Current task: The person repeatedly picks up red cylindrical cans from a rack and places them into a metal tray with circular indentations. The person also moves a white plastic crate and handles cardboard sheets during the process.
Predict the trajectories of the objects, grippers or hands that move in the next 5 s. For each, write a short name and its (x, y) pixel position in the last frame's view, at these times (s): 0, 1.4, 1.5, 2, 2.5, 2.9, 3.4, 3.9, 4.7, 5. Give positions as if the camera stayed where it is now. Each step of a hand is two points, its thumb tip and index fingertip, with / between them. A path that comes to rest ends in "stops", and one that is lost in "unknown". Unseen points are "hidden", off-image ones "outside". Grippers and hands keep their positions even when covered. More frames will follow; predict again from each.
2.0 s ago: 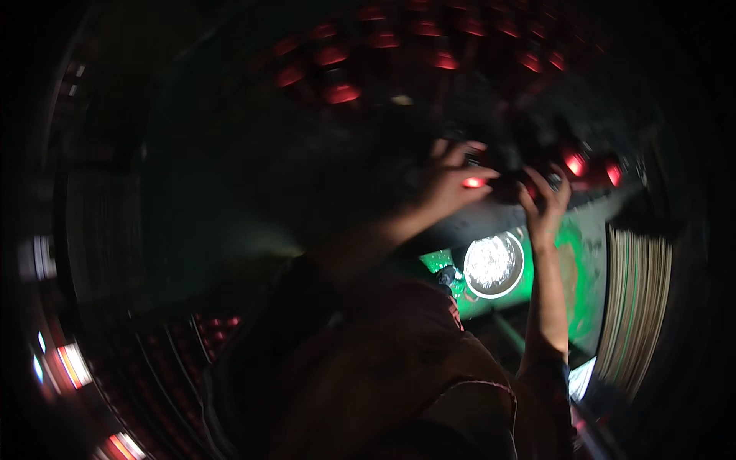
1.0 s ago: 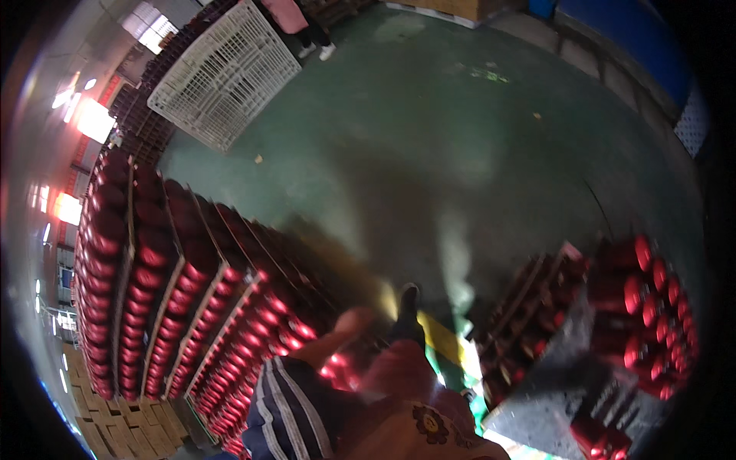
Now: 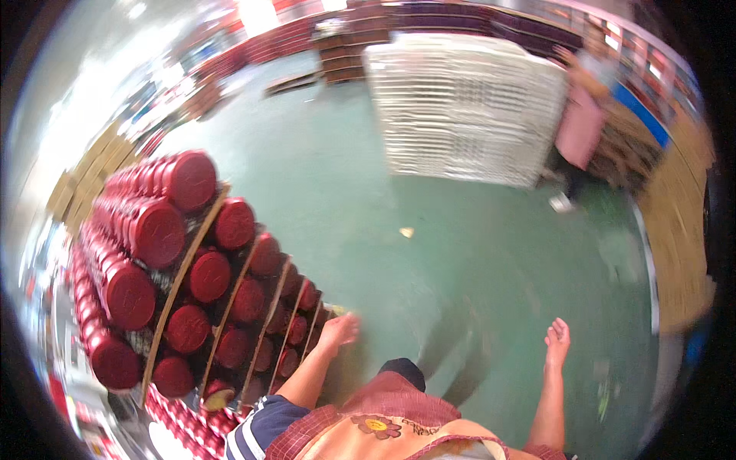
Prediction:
white plastic pallet: (463, 112) (429, 104) (429, 97) (439, 103) (451, 79) (459, 71) (450, 100) (468, 134) (532, 252) (532, 252)
left hand: (348, 313)/(356, 319) (362, 91)/(362, 92) (363, 91)/(363, 93) (370, 89)/(373, 92) (380, 34)/(393, 40) (389, 28)/(401, 31) (382, 45)/(392, 47) (384, 68)/(395, 71) (316, 265)/(320, 269) (307, 341)/(307, 338)
right hand: (553, 328)/(559, 319) (393, 146)/(390, 146) (391, 150)/(390, 148) (393, 163)/(396, 161) (386, 124)/(393, 127) (388, 90)/(397, 95) (379, 103)/(388, 106) (362, 129)/(376, 139) (230, 338)/(246, 339) (229, 416)/(242, 415)

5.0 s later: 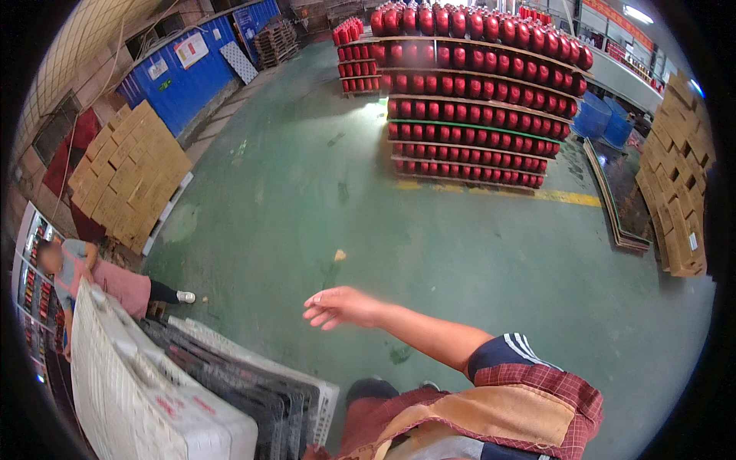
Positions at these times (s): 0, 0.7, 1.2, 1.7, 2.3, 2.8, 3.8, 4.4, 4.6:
red cylindrical bottle: hidden hidden hidden hidden (334, 33) (352, 29) (390, 22) (416, 23) (414, 22)
red cylindrical bottle: hidden hidden hidden hidden (342, 29) (340, 34) (403, 34) (420, 33) (424, 32)
left hand: (312, 409)/(323, 411) (266, 153)/(270, 157) (279, 170)/(284, 174) (292, 84)/(292, 84) (329, 38)/(329, 34) (333, 40)/(333, 37) (388, 22)/(391, 22) (416, 22)/(421, 25) (414, 21)/(419, 25)
right hand: (317, 298)/(306, 306) (385, 141)/(385, 144) (326, 98)/(325, 101) (357, 74)/(358, 76) (341, 36)/(341, 33) (334, 38)/(334, 36) (404, 34)/(411, 34) (421, 32)/(427, 35) (425, 30)/(432, 34)

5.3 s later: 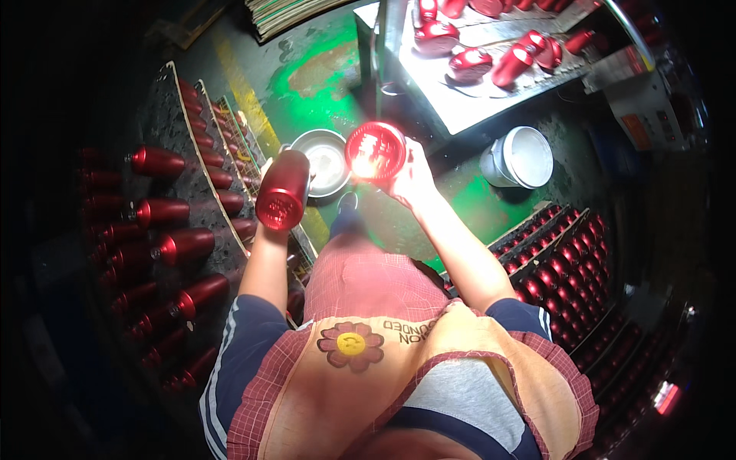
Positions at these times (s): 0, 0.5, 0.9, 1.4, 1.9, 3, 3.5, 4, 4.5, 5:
red cylindrical bottle: (283, 191) (248, 182) (243, 183) (152, 243) (101, 218) hidden hidden hidden hidden hidden
red cylindrical bottle: (376, 153) (291, 121) (295, 125) (320, 115) (141, 115) hidden hidden hidden hidden hidden
left hand: (292, 163)/(296, 162) (257, 172)/(269, 163) (243, 173)/(261, 161) (113, 244)/(119, 223) (102, 211)/(92, 210) (112, 207)/(109, 200) (303, 82)/(311, 73) (483, 223)/(483, 223) (469, 316)/(477, 325) (460, 329)/(467, 338)
right hand: (405, 137)/(384, 130) (310, 106)/(287, 113) (319, 106)/(297, 112) (335, 79)/(321, 76) (141, 112)/(128, 102) (192, 142)/(175, 142) (429, 123)/(424, 102) (471, 294)/(477, 287) (435, 337)/(448, 345) (453, 332)/(459, 346)

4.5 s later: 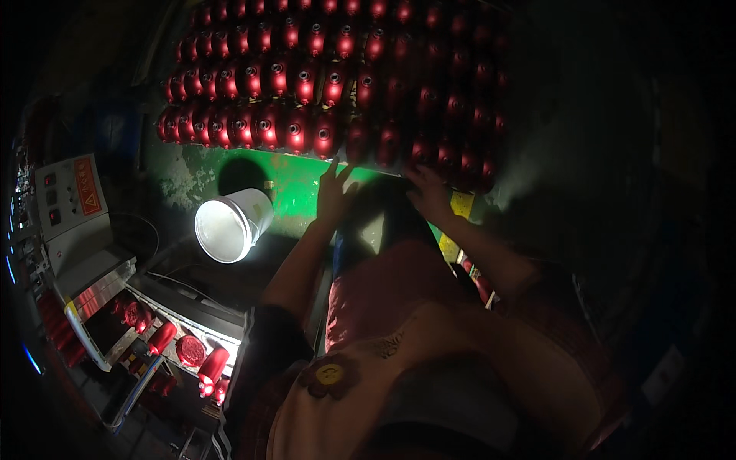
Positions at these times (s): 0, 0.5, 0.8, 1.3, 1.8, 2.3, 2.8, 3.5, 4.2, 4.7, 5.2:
round flat red flask: (358, 140) (362, 137) (310, 195) (196, 301) (182, 298) (174, 298) (157, 387) (192, 383) (192, 383) (187, 388) (132, 374)
round flat red flask: (389, 144) (398, 134) (382, 154) (208, 238) (159, 262) (143, 257) (135, 319) (141, 318) (123, 320) hidden hidden
left hand: (356, 186)/(354, 164) (378, 156)/(380, 137) (331, 200)/(325, 183) (196, 305)/(197, 284) (188, 291)/(184, 276) (183, 295)/(178, 277) (178, 386)/(178, 372) (211, 370)/(205, 380) (212, 374)/(209, 387) (206, 386)/(205, 393) (119, 322)/(120, 319)
right hand: (410, 192)/(405, 168) (389, 149)/(397, 124) (394, 160)/(391, 130) (224, 214)/(211, 207) (168, 248)/(171, 256) (151, 229)/(158, 249) (138, 306)/(129, 306) (147, 304)/(143, 314) (145, 303)/(140, 310) (144, 304)/(136, 305) (120, 279)/(117, 271)

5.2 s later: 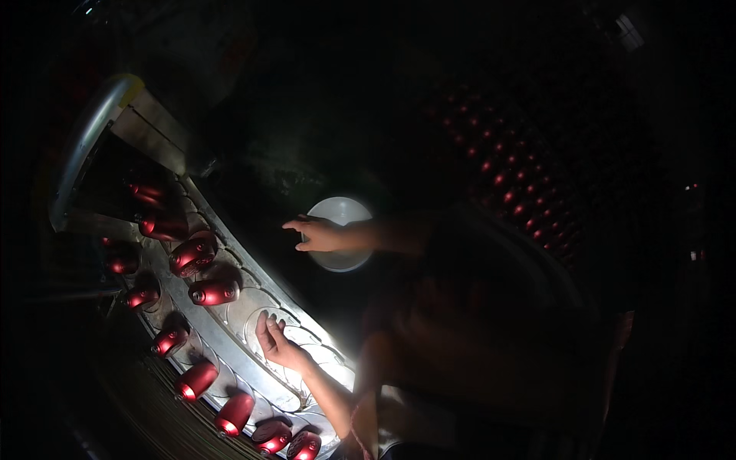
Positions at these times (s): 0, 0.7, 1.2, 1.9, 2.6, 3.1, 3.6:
round flat red flask: hidden (481, 205) (494, 230) (488, 254) (380, 289) (362, 286) (330, 335)
round flat red flask: hidden (513, 251) (516, 278) (523, 294) (426, 249) (397, 239) (240, 188)
left hand: (269, 326)/(265, 318) (466, 228)/(468, 218) (486, 246)/(500, 236) (481, 264)/(484, 245) (367, 289)/(385, 273) (349, 281)/(363, 262) (309, 351)/(293, 336)
right hand: (301, 250)/(287, 228) (488, 250)/(499, 239) (502, 283)/(519, 286) (530, 298)/(529, 297) (429, 240)/(408, 260) (394, 229)/(380, 250) (237, 184)/(229, 157)

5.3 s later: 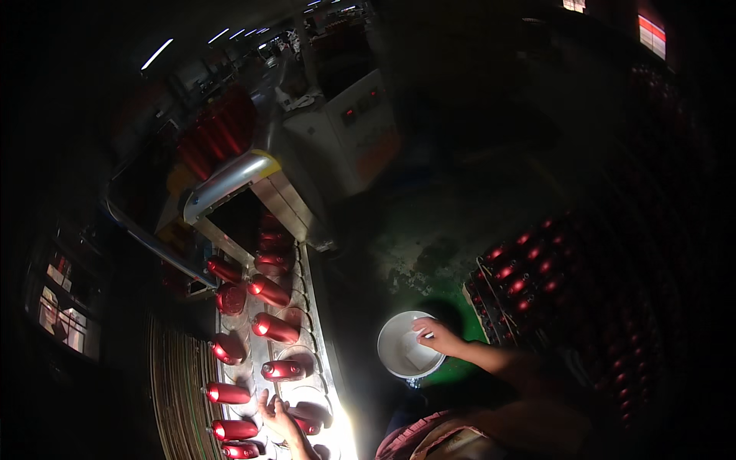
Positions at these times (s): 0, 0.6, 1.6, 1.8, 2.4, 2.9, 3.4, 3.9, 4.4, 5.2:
round flat red flask: hidden hidden (513, 459) (510, 456) (503, 454) (409, 421) (356, 337) (357, 330) (207, 398) (198, 424)
round flat red flask: hidden hidden outside outside outside (503, 428) (422, 338) (428, 310) (425, 339) (298, 440)
left hand: (273, 401)/(261, 392) (477, 385)/(484, 378) outside outside outside/(512, 452) (393, 417)/(408, 396) (339, 331)/(362, 322) (339, 325)/(363, 316) (195, 404)/(183, 393) (205, 428)/(196, 421)
right hand: (414, 342)/(410, 325) (515, 440)/(526, 430) outside outside outside (516, 445)/(532, 415) (434, 334)/(415, 324) (438, 303)/(405, 303) (432, 328)/(413, 334) (311, 442)/(294, 432)

